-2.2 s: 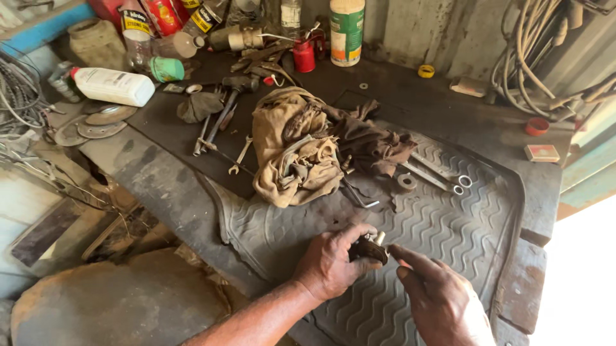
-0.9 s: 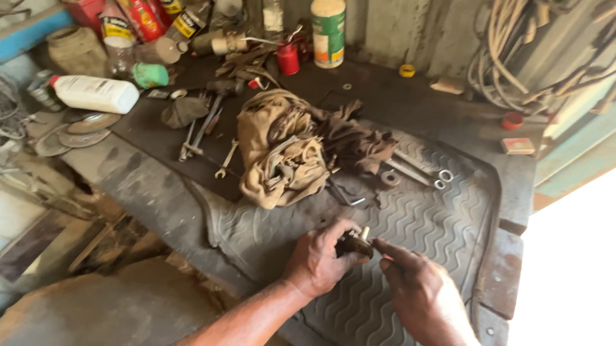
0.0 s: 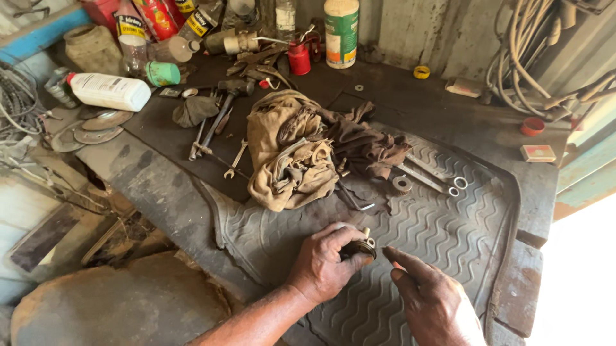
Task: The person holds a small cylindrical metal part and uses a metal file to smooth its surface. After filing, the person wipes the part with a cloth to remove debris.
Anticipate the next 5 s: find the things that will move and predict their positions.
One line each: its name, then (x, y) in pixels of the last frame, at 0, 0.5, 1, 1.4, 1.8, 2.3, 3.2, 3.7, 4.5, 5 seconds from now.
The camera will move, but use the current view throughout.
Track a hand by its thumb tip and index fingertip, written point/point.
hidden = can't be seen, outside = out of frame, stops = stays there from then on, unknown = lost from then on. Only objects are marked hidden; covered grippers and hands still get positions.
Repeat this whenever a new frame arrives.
small cylindrical metal part: (361, 248) (361, 248) (361, 248) (360, 247) (360, 249) (364, 247) (378, 253) (399, 243) (397, 272) (426, 283)
flat metal file with orange patch: (386, 251) (381, 249) (379, 247) (376, 241) (371, 239) (400, 217) (448, 267) stops
large beige cloth: (291, 152) (291, 152) (291, 152) (291, 152) (291, 152) (291, 152) (298, 152) (298, 153) (317, 178) (317, 178)
left hand: (367, 259)/(363, 237) (369, 260)/(364, 238) (369, 259)/(362, 240) (369, 259)/(361, 244) (369, 260)/(362, 239) (372, 261)/(361, 236) (295, 184)/(276, 166) (296, 170)/(297, 166) (273, 223)/(271, 215) (285, 182)/(285, 186)
right hand: (393, 273)/(392, 248) (395, 269)/(389, 245) (391, 266)/(386, 242) (389, 259)/(384, 239) (386, 254)/(379, 234) (406, 237)/(408, 202) (374, 272)/(381, 236) (406, 253)/(409, 233) (404, 270)/(399, 253) (438, 286)/(437, 273)

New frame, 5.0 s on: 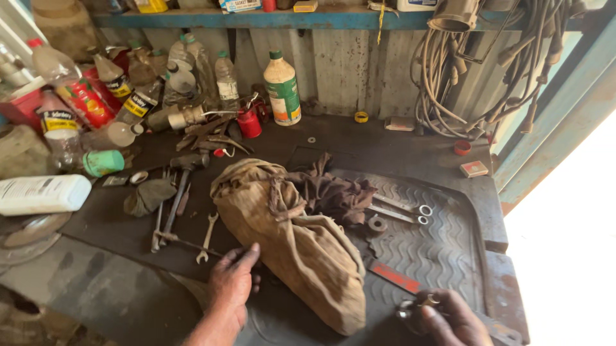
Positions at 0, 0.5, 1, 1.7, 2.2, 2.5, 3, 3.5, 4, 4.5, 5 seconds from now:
small cylindrical metal part: (416, 311) (434, 311) (430, 305) (432, 295) (426, 301) (422, 304) (415, 311) (416, 297) (430, 312) (425, 290) (424, 293)
large beige cloth: (294, 242) (294, 242) (294, 242) (291, 218) (317, 270) (312, 268) stops
left hand: (256, 248)/(257, 251) (267, 242)/(256, 243) (258, 231)/(245, 232) (283, 216)/(287, 208) (438, 335)/(440, 316) (426, 303)/(431, 270) (417, 275)/(418, 291) (386, 277)/(405, 278) (419, 295)/(413, 288) (372, 266)/(382, 263) (372, 266)/(382, 260)
right hand: (427, 312)/(422, 298) (445, 309)/(439, 299) (439, 301)/(431, 290) (449, 286)/(439, 280) (443, 313)/(416, 299) (424, 306)/(415, 294) (408, 315)/(411, 297) (423, 303)/(421, 289) (421, 309)/(419, 306) (436, 303)/(429, 292) (441, 306)/(432, 293)

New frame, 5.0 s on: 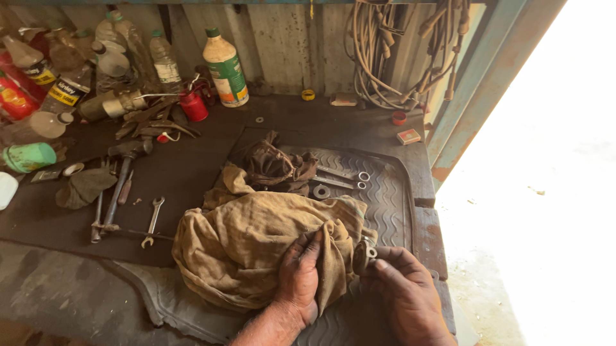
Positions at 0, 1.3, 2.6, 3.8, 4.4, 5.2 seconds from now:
small cylindrical metal part: (368, 253) (342, 258) (360, 237) (367, 241) (363, 238) (361, 241)
left hand: (317, 233)/(328, 227) (334, 227)/(346, 234) (308, 221)/(330, 220) (343, 234)/(348, 229) (326, 214)/(337, 220) (333, 221)/(344, 223)
right hand: (381, 262)/(375, 253) (367, 269)/(366, 244) (356, 252)/(368, 228) (369, 242)/(367, 225) (369, 242)/(368, 230) (361, 253)/(363, 231)

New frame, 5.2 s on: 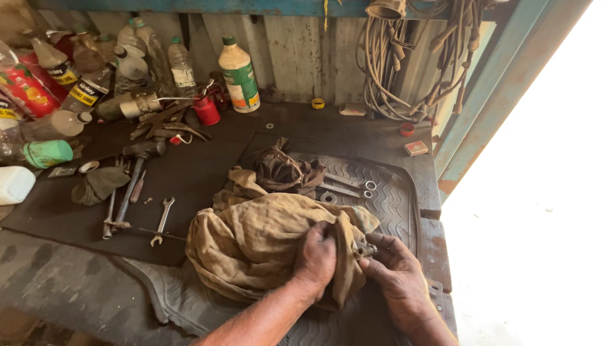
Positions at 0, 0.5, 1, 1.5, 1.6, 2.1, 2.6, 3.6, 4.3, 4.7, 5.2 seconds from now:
small cylindrical metal part: (365, 250) (361, 257) (359, 244) (362, 259) (363, 258) (376, 253) (372, 249) (348, 257) (342, 253) (368, 258) (357, 264)
left hand: (339, 229)/(349, 231) (352, 252)/(362, 252) (340, 237)/(352, 235) (354, 249)/(352, 255) (355, 248)/(348, 253) (304, 216)/(325, 220) (328, 245)/(332, 230) (330, 237)/(343, 234) (322, 236)/(336, 227) (346, 253)/(349, 234) (342, 249)/(351, 242)
right hand: (365, 262)/(368, 240) (367, 254)/(376, 229) (362, 256)/(358, 247) (365, 257)/(364, 257) (366, 256)/(366, 255) (383, 243)/(377, 246) (379, 246)/(381, 247) (338, 276)/(349, 236) (336, 272)/(346, 235) (363, 234)/(357, 250) (345, 281)/(343, 241)

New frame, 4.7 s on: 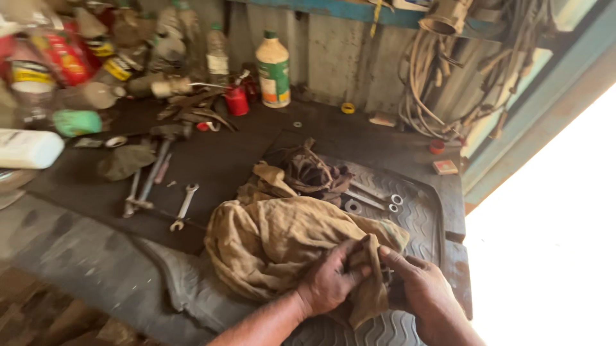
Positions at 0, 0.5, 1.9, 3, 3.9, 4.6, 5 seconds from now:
small cylindrical metal part: (387, 274) (378, 279) (420, 302) (335, 253) (342, 279) (334, 267) (352, 258)
left hand: (366, 265)/(369, 246) (362, 261)/(371, 255) (345, 230)/(366, 241) (324, 242)/(340, 245) (334, 253)/(337, 266) (326, 257)/(327, 264) (349, 233)/(343, 239)
right hand: (385, 248)/(375, 263) (367, 295)/(369, 254) (448, 303)/(424, 285) (409, 285)/(423, 292) (350, 305)/(346, 285) (337, 279)/(340, 273) (354, 271)/(363, 269)

